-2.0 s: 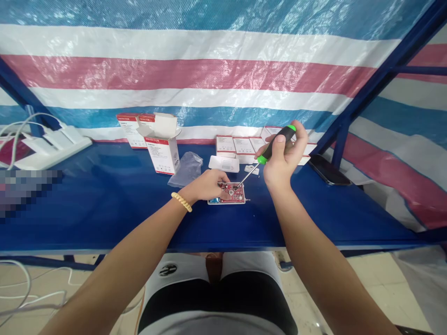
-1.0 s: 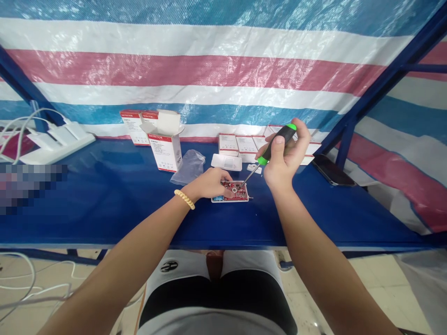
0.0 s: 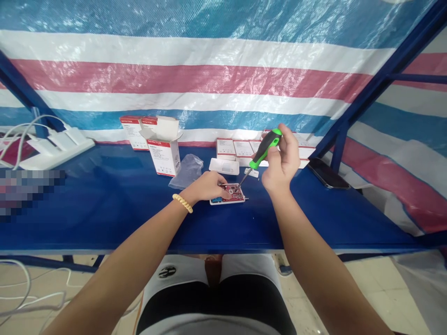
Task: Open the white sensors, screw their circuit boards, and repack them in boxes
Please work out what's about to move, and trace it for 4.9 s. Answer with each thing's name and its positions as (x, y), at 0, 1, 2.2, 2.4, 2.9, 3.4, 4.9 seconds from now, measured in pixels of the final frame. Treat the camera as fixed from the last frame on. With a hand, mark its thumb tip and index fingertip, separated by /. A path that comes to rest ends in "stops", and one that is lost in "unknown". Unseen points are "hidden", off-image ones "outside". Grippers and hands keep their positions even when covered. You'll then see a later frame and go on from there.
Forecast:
right hand: (272, 148)/(278, 126) (272, 148)/(276, 125) (272, 141)/(278, 126) (272, 141)/(278, 127) (272, 142)/(277, 130) (270, 143)/(275, 132) (251, 156)/(273, 130)

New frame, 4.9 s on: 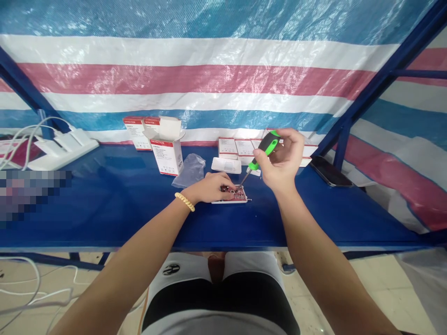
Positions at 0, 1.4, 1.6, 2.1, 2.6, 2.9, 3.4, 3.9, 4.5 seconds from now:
sensor base with red circuit board: (230, 195) (229, 195) (229, 194) (229, 194) (229, 194) (229, 195) (226, 187) stops
left hand: (234, 196)/(237, 192) (234, 196)/(237, 190) (234, 196)/(237, 190) (234, 196)/(237, 190) (235, 196)/(237, 190) (233, 201)/(235, 192) (229, 196)/(234, 184) stops
right hand: (254, 154)/(275, 129) (261, 146)/(270, 127) (257, 148)/(277, 128) (267, 146)/(275, 127) (268, 144)/(275, 128) (254, 148)/(277, 129) (254, 148)/(272, 124) (265, 146)/(270, 121) (259, 148)/(276, 123)

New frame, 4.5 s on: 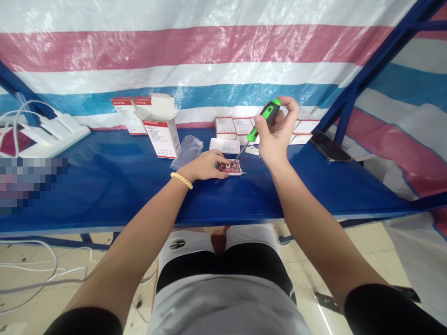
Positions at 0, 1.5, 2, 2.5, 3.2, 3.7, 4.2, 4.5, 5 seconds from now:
green and black screwdriver: (257, 129) (253, 132) (254, 134) (255, 134) (288, 122) (288, 126) (286, 125) (284, 127) (269, 133)
left hand: (228, 175)/(234, 163) (228, 182)/(236, 171) (228, 181)/(235, 171) (228, 181)/(234, 171) (222, 170)/(225, 157) (222, 167)/(224, 156) (222, 168)/(227, 163) (229, 169)/(230, 173) (228, 159)/(216, 170)
right hand: (257, 123)/(276, 93) (256, 124)/(263, 95) (267, 121)/(268, 96) (255, 127)/(270, 101) (297, 107)/(302, 97) (290, 110)/(301, 102) (290, 109)/(301, 103) (293, 103)/(294, 110) (280, 104)/(280, 118)

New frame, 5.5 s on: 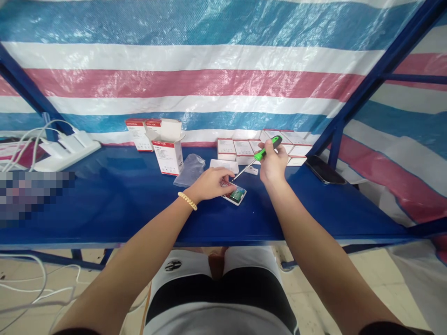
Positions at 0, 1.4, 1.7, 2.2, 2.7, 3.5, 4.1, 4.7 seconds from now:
left hand: (236, 187)/(234, 179) (224, 164)/(223, 166) (219, 160)/(219, 163) (221, 162)/(220, 165) (220, 186)/(225, 178) (225, 205)/(231, 181) (226, 200)/(234, 179) (227, 204)/(234, 182)
right hand: (268, 134)/(271, 144) (270, 133)/(272, 144) (265, 134)/(268, 144) (259, 138)/(266, 143) (276, 131)/(279, 143) (272, 132)/(273, 142) stops

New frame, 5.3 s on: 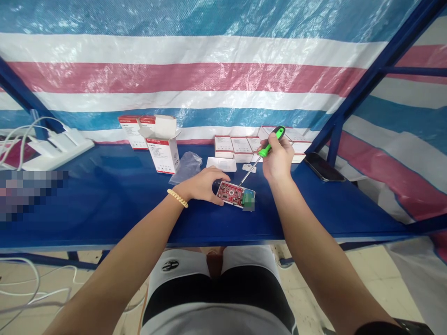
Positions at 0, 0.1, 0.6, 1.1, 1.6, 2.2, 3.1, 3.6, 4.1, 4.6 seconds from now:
green and black screwdriver: (264, 152) (264, 152) (265, 152) (266, 153) (293, 144) (302, 196) (281, 188) (288, 186) stops
left hand: (224, 205)/(231, 183) (225, 207)/(230, 184) (223, 205)/(230, 183) (224, 205)/(228, 183) (223, 203)/(225, 184) (222, 203)/(224, 185) (224, 202)/(223, 186) (224, 204)/(225, 179) (220, 200)/(222, 184) (223, 203)/(221, 185)
right hand: (271, 127)/(272, 138) (270, 127)/(272, 138) (270, 128)/(272, 137) (270, 127)/(270, 135) (305, 127)/(309, 134) (311, 204)/(326, 197) (293, 193)/(291, 187) (266, 172)/(270, 163) (245, 171)/(245, 169) (235, 174)/(232, 173)

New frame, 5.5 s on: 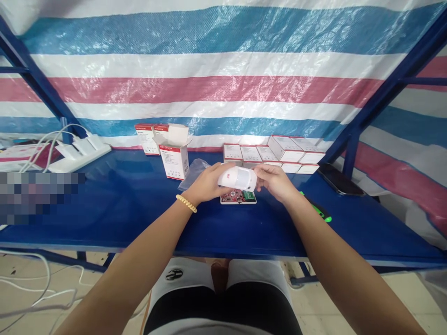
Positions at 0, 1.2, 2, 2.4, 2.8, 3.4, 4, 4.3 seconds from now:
white sensor cover: (237, 179) (246, 170) (238, 192) (237, 190) (237, 189) stops
left hand: (233, 188)/(237, 165) (239, 187)/(243, 186) (229, 209)/(235, 177) (228, 207)/(235, 178) (227, 202)/(233, 173) (230, 196)/(232, 164) (233, 198)/(234, 164) (233, 199)/(235, 166)
right hand: (252, 168)/(250, 172) (238, 179)/(245, 164) (243, 200)/(237, 184) (241, 197)/(236, 182) (243, 198)/(237, 183) (244, 196)/(235, 174) (247, 195)/(234, 174) (248, 197)/(235, 176)

